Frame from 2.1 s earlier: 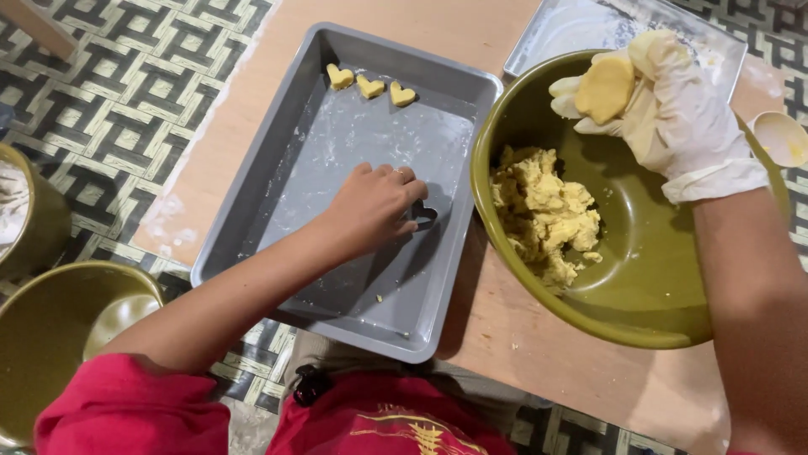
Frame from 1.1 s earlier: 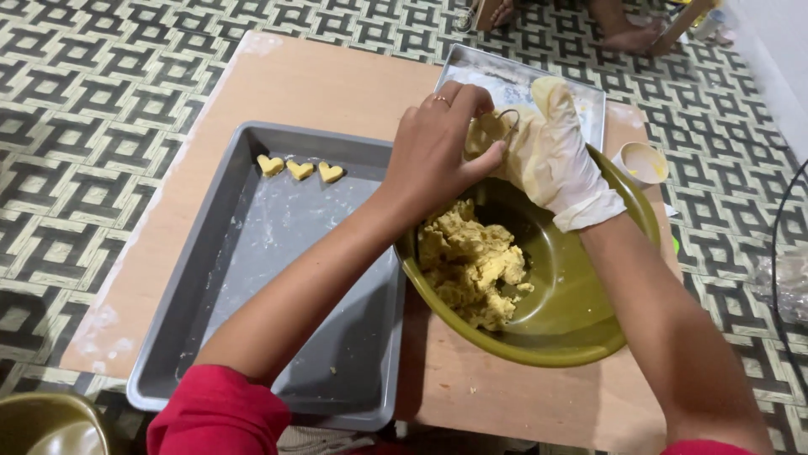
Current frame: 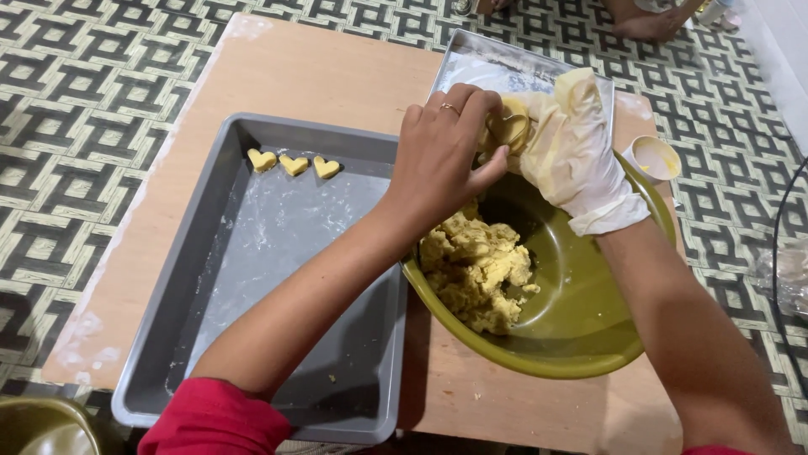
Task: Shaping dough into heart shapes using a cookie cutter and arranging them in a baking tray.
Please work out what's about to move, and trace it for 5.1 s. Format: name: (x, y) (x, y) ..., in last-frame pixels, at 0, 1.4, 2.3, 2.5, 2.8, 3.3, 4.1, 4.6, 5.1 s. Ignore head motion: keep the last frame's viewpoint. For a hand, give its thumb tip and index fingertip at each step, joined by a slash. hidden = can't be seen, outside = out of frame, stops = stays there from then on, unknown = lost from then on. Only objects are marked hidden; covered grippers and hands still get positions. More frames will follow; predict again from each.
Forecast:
left hand: (500, 148)/(491, 118) (507, 143)/(496, 120) (507, 139)/(496, 116) (508, 130)/(512, 112) (505, 130)/(514, 120) (502, 136)/(504, 127) (502, 128)/(505, 124) (502, 131)/(503, 117) (508, 124)/(505, 124)
right hand: (586, 79)/(488, 93) (591, 82)/(504, 112) (581, 88)/(508, 118) (591, 78)/(517, 110) (595, 92)/(527, 122) (590, 115)/(531, 143) (582, 84)/(484, 105) (592, 78)/(496, 96) (594, 80)/(496, 101)

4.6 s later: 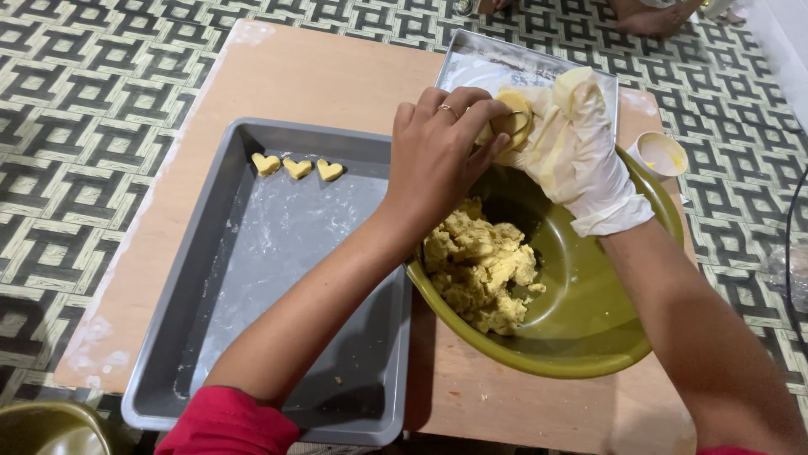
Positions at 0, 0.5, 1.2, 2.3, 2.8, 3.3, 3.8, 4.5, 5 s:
left hand: (500, 131)/(501, 117) (506, 124)/(504, 125) (499, 126)/(501, 124) (489, 127)/(492, 131) (485, 129)/(499, 126) (484, 147)/(507, 112) (488, 143)/(499, 104) (494, 139)/(497, 103) (492, 156)/(494, 97)
right hand: (589, 77)/(493, 97) (591, 79)/(493, 102) (595, 79)/(495, 104) (577, 80)/(499, 116) (536, 100)/(524, 119) (518, 114)/(518, 118) (515, 122)/(503, 99) (502, 149)/(498, 97) (510, 137)/(494, 100)

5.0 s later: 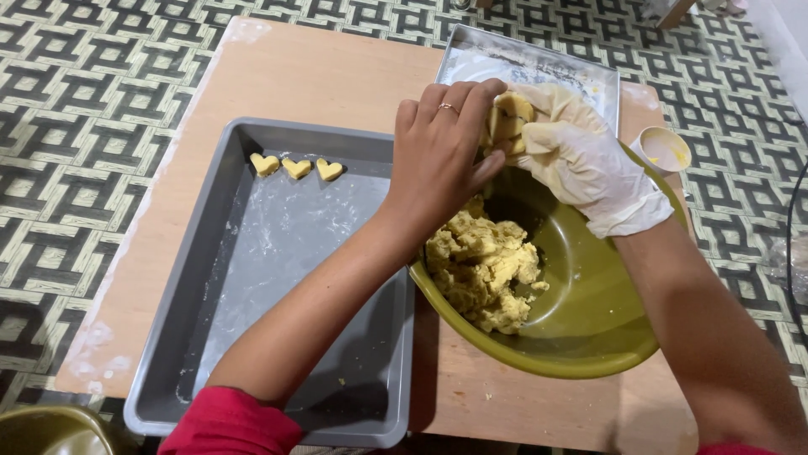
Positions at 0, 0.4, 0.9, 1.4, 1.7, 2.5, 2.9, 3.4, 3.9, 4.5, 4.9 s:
heart-shaped metal cookie cutter: (506, 125) (504, 126) (503, 129) (504, 128) (504, 130) (492, 130) (501, 128) (500, 129) (378, 112) (341, 162) (345, 171)
small piece of yellow dough: (510, 123) (508, 122) (507, 125) (505, 127) (505, 129) (492, 130) (505, 128) (505, 129) (378, 110) (342, 160) (346, 168)
left hand: (494, 152)/(496, 91) (496, 144)/(494, 86) (492, 147)/(492, 88) (493, 144)/(491, 98) (486, 154)/(494, 100) (482, 152)/(492, 104) (490, 151)/(495, 97) (495, 150)/(487, 94) (387, 134)/(353, 83) (344, 175)/(332, 156) (349, 185)/(336, 158)
right hand: (513, 132)/(496, 94) (540, 110)/(516, 92) (541, 104)/(521, 94) (533, 104)/(521, 99) (526, 109)/(521, 99) (503, 130)/(500, 121) (514, 115)/(517, 111) (514, 106)/(505, 112) (514, 119)/(508, 120) (368, 133)/(369, 148) (363, 171)/(366, 163)

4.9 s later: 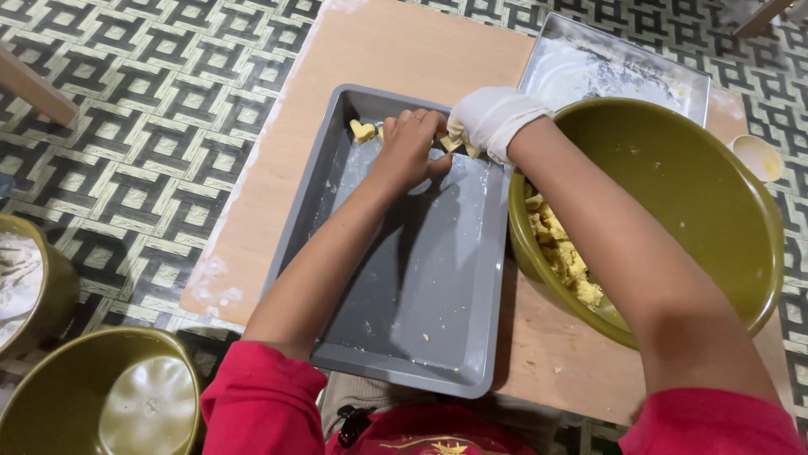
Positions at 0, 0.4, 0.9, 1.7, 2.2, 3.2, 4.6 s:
right hand: (461, 148)/(463, 140) (463, 148)/(464, 142) (458, 146)/(461, 140) (459, 139)/(461, 135) (458, 143)/(462, 137) (477, 151)/(465, 155) (470, 155)/(458, 154)

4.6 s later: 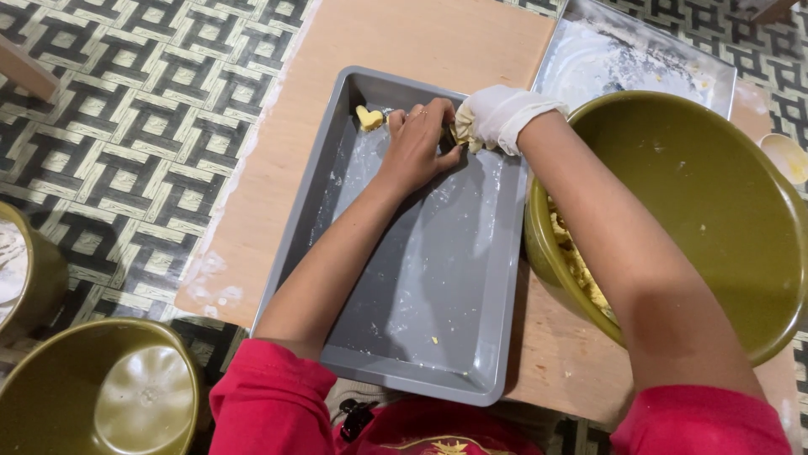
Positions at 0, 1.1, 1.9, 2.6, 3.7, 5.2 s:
heart-shaped metal cookie cutter: (451, 136) (450, 137) (458, 145) (476, 254) stops
large crumbly lump of yellow dough: (573, 257) (573, 257) (573, 257) (618, 255) (602, 269) (601, 258)
left hand: (456, 150)/(447, 126) (456, 151)/(449, 116) (473, 168)/(464, 139) (573, 366)/(592, 285) (580, 385)/(621, 322) (580, 370)/(626, 320)
right hand: (485, 147)/(472, 145) (480, 131)/(472, 140) (575, 55)/(581, 71) (590, 212)/(588, 174) (576, 232)/(560, 212) (583, 240)/(577, 205)

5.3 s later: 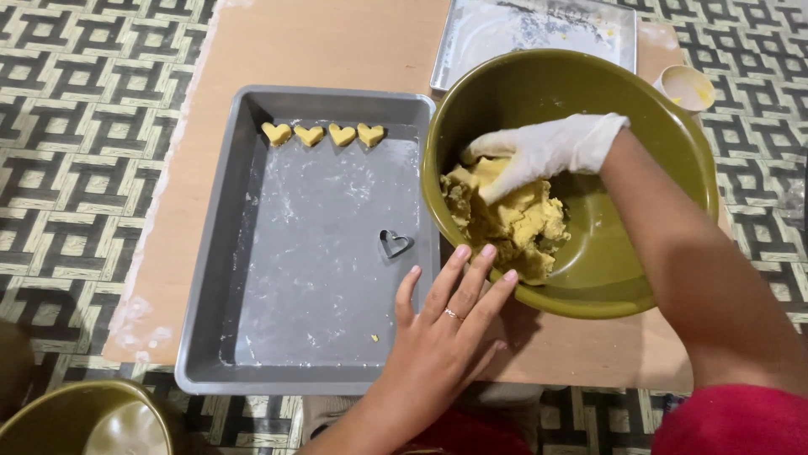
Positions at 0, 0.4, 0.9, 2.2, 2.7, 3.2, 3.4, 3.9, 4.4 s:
large crumbly lump of yellow dough: (508, 215) (505, 218) (504, 212) (507, 238) (517, 210) (517, 209) (516, 214) (510, 229) (508, 221)
left hand: (494, 335)/(510, 276) (501, 343)/(513, 276) (505, 343)/(516, 274) (511, 345)/(519, 272) (501, 330)/(520, 275) (514, 319)/(518, 271) (515, 325)/(519, 271) stops
right hand: (487, 203)/(475, 150) (486, 216)/(486, 162) (488, 204)/(493, 187) (492, 195)/(463, 173) (483, 177)/(484, 154) (502, 164)/(536, 181) (458, 196)/(491, 156) (495, 184)/(458, 173) (507, 239)/(480, 170)

